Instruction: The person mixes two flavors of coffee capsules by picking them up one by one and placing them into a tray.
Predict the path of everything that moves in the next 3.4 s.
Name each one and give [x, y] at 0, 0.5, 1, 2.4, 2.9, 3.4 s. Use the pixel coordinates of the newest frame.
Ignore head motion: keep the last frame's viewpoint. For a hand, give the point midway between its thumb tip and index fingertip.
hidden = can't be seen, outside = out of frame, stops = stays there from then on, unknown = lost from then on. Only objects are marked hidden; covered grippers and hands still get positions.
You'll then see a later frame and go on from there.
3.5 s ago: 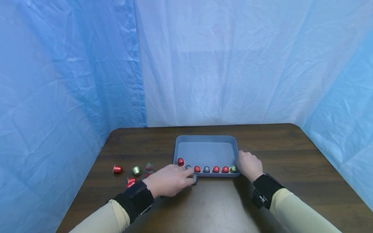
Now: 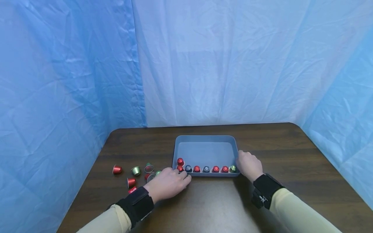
dark gray coffee capsule: [187, 178] [189, 179] hidden hidden hidden [189, 188]

